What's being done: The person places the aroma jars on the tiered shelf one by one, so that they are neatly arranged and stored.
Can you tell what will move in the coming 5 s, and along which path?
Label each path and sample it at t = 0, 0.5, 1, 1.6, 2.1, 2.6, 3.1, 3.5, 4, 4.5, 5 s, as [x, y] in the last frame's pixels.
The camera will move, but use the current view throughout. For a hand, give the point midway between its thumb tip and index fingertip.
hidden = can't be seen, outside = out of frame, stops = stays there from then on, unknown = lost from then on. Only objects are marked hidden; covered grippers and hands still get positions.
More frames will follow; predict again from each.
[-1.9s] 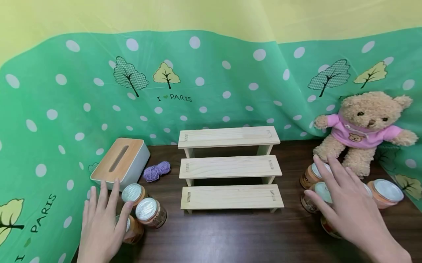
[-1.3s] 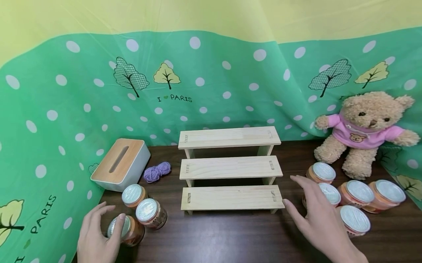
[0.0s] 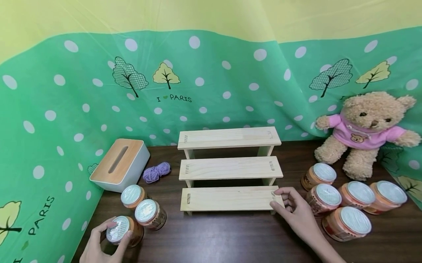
orange aroma jar with silver lid: [125, 231] [125, 231] [117, 232] [112, 222] [136, 205] [169, 198] [197, 190] [207, 182] [217, 176] [231, 165] [246, 151]
left hand: [128, 229] [126, 229] [118, 229] [112, 218] [140, 207] [175, 199] [207, 186] [220, 178] [230, 173] [246, 162] [262, 147]

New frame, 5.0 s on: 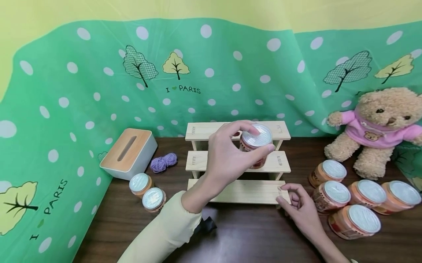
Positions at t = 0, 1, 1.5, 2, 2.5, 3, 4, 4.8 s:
orange aroma jar with silver lid: [255, 145] [270, 127] [270, 123] [270, 119] stops
left hand: [271, 142] [286, 121] [285, 116] [286, 112] [287, 110] [287, 109] [282, 139] [247, 181]

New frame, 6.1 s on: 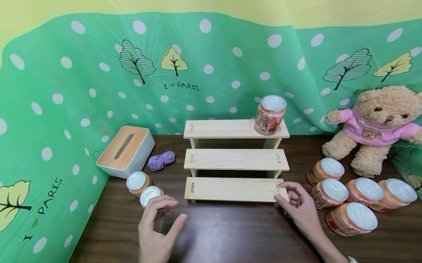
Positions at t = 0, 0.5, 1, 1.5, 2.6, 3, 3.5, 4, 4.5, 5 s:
orange aroma jar with silver lid: [154, 198] [154, 198] [156, 201] [156, 200] [160, 205] [158, 206] [162, 200] [176, 190] [191, 178] [206, 160]
left hand: [188, 209] [158, 205] [156, 203] [158, 203] [164, 208] [161, 208] [166, 202] [181, 194] [197, 179] [212, 159]

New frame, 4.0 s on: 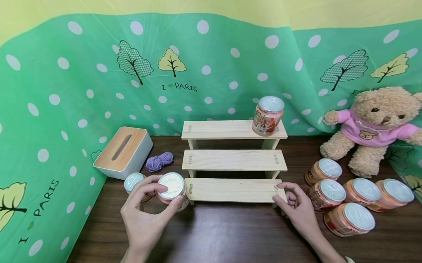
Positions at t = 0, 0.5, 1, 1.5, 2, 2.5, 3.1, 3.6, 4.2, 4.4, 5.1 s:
orange aroma jar with silver lid: [173, 191] [189, 179] [203, 161] [218, 144] [229, 134] [230, 125] [234, 117] stops
left hand: [179, 195] [195, 180] [210, 160] [226, 140] [237, 129] [238, 118] [243, 111] [245, 109] [243, 110] [239, 115] [226, 149]

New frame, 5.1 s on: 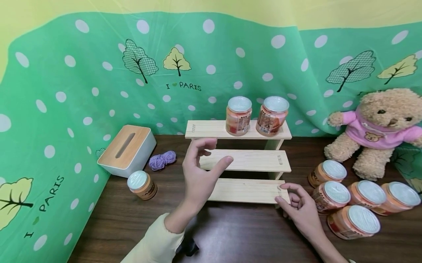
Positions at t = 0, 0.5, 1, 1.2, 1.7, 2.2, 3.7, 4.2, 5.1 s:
orange aroma jar with dark label: [142, 186] [142, 186] [142, 186] [142, 186] [142, 186] [142, 186] [144, 185] [144, 185] [151, 181]
left hand: [230, 149] [216, 170] [192, 185] [179, 188] [147, 185] [139, 184] [144, 184] [144, 185] [152, 180]

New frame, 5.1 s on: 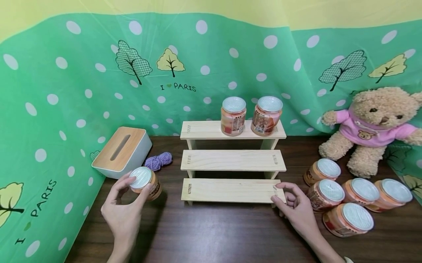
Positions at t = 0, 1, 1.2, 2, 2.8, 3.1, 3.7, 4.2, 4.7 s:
orange aroma jar with dark label: [145, 183] [168, 160] [174, 155] [187, 137] [194, 128] [196, 125] [199, 118] stops
left hand: [148, 182] [171, 156] [178, 151] [191, 130] [199, 119] [202, 116] [205, 110] stops

